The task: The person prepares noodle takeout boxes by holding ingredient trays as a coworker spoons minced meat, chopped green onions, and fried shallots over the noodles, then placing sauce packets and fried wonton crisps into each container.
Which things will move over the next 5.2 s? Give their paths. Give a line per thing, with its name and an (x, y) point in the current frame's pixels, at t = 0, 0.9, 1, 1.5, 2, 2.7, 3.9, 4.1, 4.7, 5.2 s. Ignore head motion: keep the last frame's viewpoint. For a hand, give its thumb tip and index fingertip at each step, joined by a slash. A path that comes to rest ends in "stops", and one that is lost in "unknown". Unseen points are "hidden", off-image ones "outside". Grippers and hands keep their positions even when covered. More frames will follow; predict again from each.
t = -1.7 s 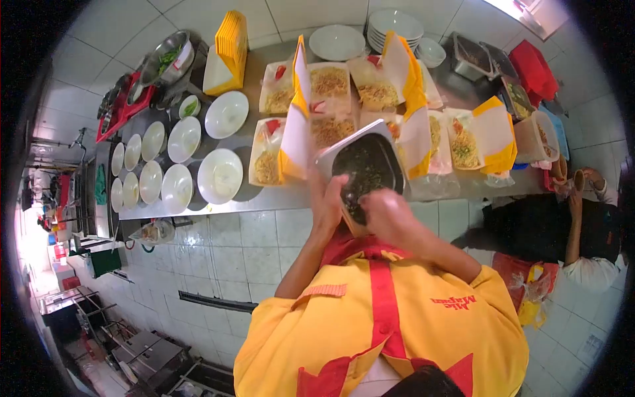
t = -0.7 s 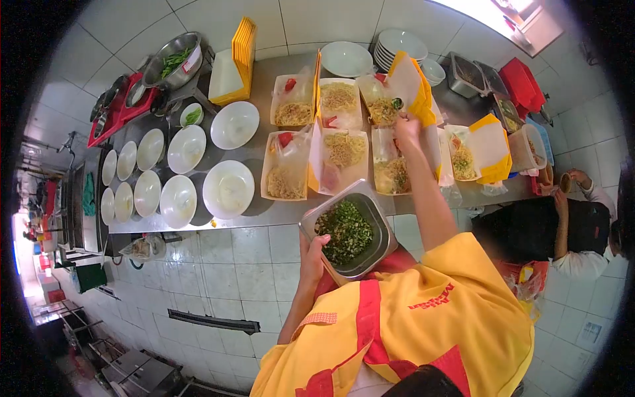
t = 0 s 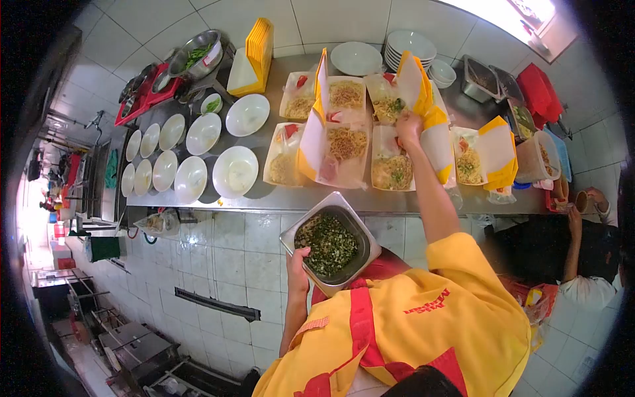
steel pan of chopped green onions: (330, 243) (287, 234) (289, 234) (291, 219) (282, 229) (272, 227) (221, 220) (216, 206) (220, 201) (223, 211)
small metal green onion spoon: (400, 106) (384, 133) (388, 142) (334, 239) (372, 95) (377, 91) (277, 217) (295, 185) (342, 108) (342, 109)
left hand: (300, 249)/(306, 242) (260, 229)/(269, 226) (264, 227)/(272, 220) (269, 218)/(273, 202) (252, 233)/(259, 220) (241, 232)/(250, 224) (205, 218)/(211, 202) (202, 207)/(203, 189) (200, 200)/(207, 194) (202, 209)/(210, 200)
right hand: (401, 118)/(403, 114) (367, 151)/(364, 150) (350, 166)/(347, 168) (306, 239)/(305, 236) (364, 92)/(365, 91) (361, 92)/(359, 94) (229, 229)/(232, 224) (219, 236)/(220, 233) (283, 118)/(285, 118) (290, 112)/(288, 118)

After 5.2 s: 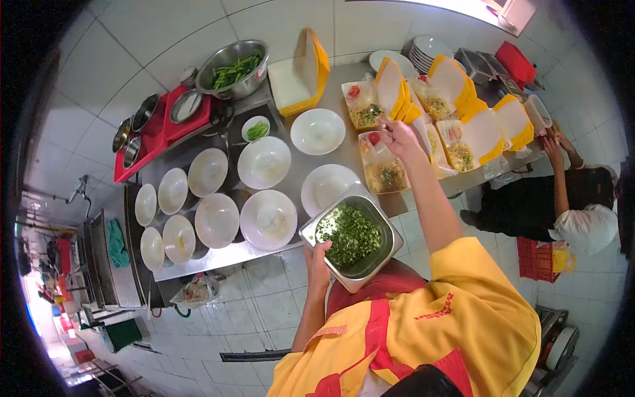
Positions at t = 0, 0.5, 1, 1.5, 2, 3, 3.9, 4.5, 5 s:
steel pan of chopped green onions: (351, 236) (465, 240) (527, 68) (488, 85) (497, 89) stops
small metal green onion spoon: (378, 115) (462, 238) (525, 73) hidden hidden hidden hidden hidden hidden
plastic tub of fried shallots: (537, 113) (537, 113) (537, 113) (537, 113) (550, 116) (528, 213) (528, 194) (534, 181) (536, 187)
metal shallot spoon: hidden hidden (544, 119) (544, 119) (544, 119) (528, 231) (533, 198) (535, 176) (516, 126)
left hand: (323, 244)/(322, 232) (454, 220)/(454, 222) (517, 58)/(515, 59) (481, 73)/(482, 77) (511, 70)/(497, 71) (525, 214)/(525, 212) (524, 188)/(521, 177) (529, 179)/(527, 170) (532, 187)/(529, 174)
right hand: (385, 119)/(386, 125) (516, 225)/(516, 219) (553, 232)/(551, 233) (559, 142)/(558, 144) (561, 128)/(560, 128) (538, 218)/(538, 215) (536, 193)/(536, 193) (551, 172)/(549, 171) (535, 131)/(535, 131)

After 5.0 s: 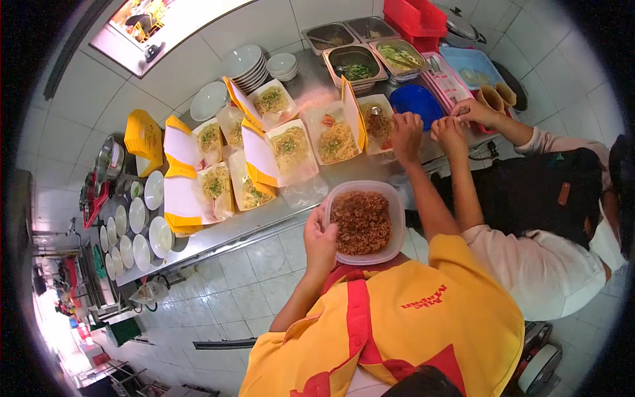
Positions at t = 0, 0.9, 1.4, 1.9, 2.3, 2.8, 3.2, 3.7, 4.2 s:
plastic tub of fried shallots: (364, 222) (346, 220) (322, 235) (326, 231) (329, 235) (296, 257) (270, 261) (281, 250) (269, 252)
metal shallot spoon: (381, 113) (357, 203) (343, 136) (323, 226) (334, 186) (346, 143) (291, 236) (293, 241) (291, 132)
left hand: (336, 228)/(334, 206) (315, 230)/(312, 208) (291, 243)/(289, 226) (295, 241)/(287, 218) (301, 250)/(294, 229) (268, 275)/(262, 260) (242, 271)/(238, 259) (247, 256)/(241, 251) (240, 268)/(233, 249)
right hand: (401, 115)/(404, 115) (366, 197)/(372, 195) (351, 152)/(350, 146) (332, 244)/(332, 240) (347, 250)/(347, 246) (350, 158)/(350, 156) (288, 244)/(288, 241) (285, 245)/(283, 244) (292, 149)/(290, 145)

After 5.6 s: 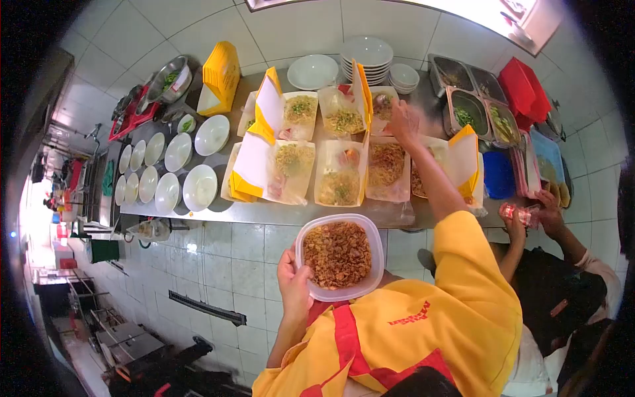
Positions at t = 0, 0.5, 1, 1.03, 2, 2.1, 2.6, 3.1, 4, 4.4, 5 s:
plastic tub of fried shallots: (339, 256) (333, 253) (314, 260) (312, 260) (236, 261) (231, 259) (221, 246) (226, 245) (236, 250) (246, 240) (233, 246)
metal shallot spoon: (385, 104) (331, 247) (330, 243) (330, 234) (242, 259) (236, 261) (262, 180) (296, 121) (273, 172) (261, 203) (318, 115)
left hand: (311, 268)/(302, 261) (311, 263)/(304, 252) (286, 268)/(282, 256) (283, 267)/(279, 253) (219, 256)/(221, 230) (215, 254)/(216, 229) (204, 248)/(200, 236) (207, 255)/(198, 250) (217, 253)/(217, 230) (224, 240)/(224, 221) (213, 253)/(211, 235)
right hand: (394, 111)/(395, 105) (348, 254)/(346, 250) (351, 238)/(352, 238) (354, 232)/(354, 233) (249, 270)/(248, 267) (243, 265)/(240, 263) (268, 187)/(271, 189) (308, 132)/(302, 135) (254, 261)/(253, 259) (275, 212)/(275, 212) (322, 138)/(324, 135)

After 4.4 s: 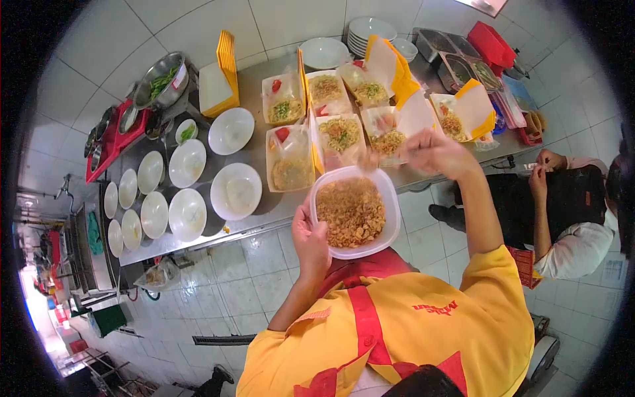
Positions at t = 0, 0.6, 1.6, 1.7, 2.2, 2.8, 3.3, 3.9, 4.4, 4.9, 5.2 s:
plastic tub of fried shallots: (354, 211) (339, 225) (329, 239) (328, 242) (315, 247) (257, 270) (237, 267) (253, 256) (251, 252) (251, 263) (312, 262)
metal shallot spoon: (382, 157) (388, 85) (371, 127) (359, 123) (350, 140) (340, 161) (287, 249) (330, 221) (320, 119) (317, 94) (314, 251)
left hand: (324, 224)/(318, 201) (312, 246)/(304, 225) (306, 264)/(296, 248) (308, 268)/(297, 260) (301, 275)/(291, 270) (235, 278)/(233, 260) (220, 274)/(215, 257) (232, 262)/(225, 252) (232, 261)/(225, 251) (233, 270)/(225, 261) (284, 259)/(279, 250)
right hand: (406, 159)/(401, 161) (396, 97)/(394, 95) (375, 129)/(371, 127) (383, 131)/(378, 134) (338, 253)/(333, 253) (305, 198)/(301, 188) (254, 277)/(256, 275) (269, 243)/(265, 241) (265, 137)/(265, 136) (273, 139)/(274, 130) (336, 273)/(344, 258)

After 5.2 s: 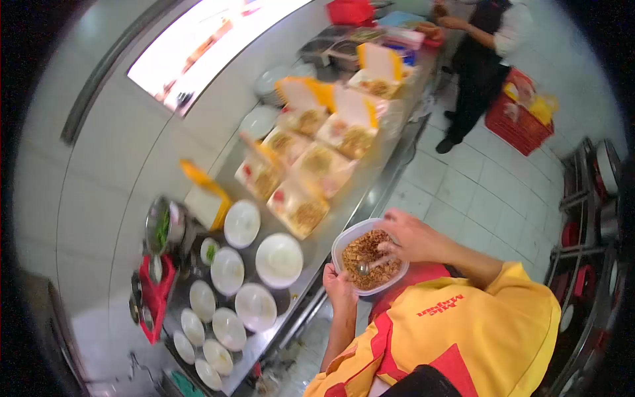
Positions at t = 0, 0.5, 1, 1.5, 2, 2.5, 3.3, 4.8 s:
plastic tub of fried shallots: (370, 257) (450, 70) (400, 16) (398, 19) (395, 35) stops
metal shallot spoon: (374, 264) (393, 40) (393, 40) (393, 40) (393, 40) (393, 40) (393, 40) hidden
red and clear pack of plastic bags: hidden (436, 33) (436, 22) (435, 14) (434, 8) (421, 54) stops
small clear sauce packet: hidden hidden hidden hidden hidden (415, 7) (400, 1) (440, 142)
small clear sauce packet: hidden hidden hidden hidden hidden hidden (412, 12) (439, 88)
left hand: (349, 273)/(340, 270) (434, 71)/(431, 64) (392, 19)/(387, 14) (396, 20)/(393, 18) (390, 33)/(388, 33) (409, 33)/(406, 35) (425, 18)/(424, 18) (455, 141)/(451, 135)
right hand: (388, 241)/(384, 227) (520, 145)/(522, 139) (455, 90)/(455, 91) (411, 48)/(410, 47) (438, 13)/(436, 14) (423, 25)/(421, 26) outside (440, 75)/(439, 76)

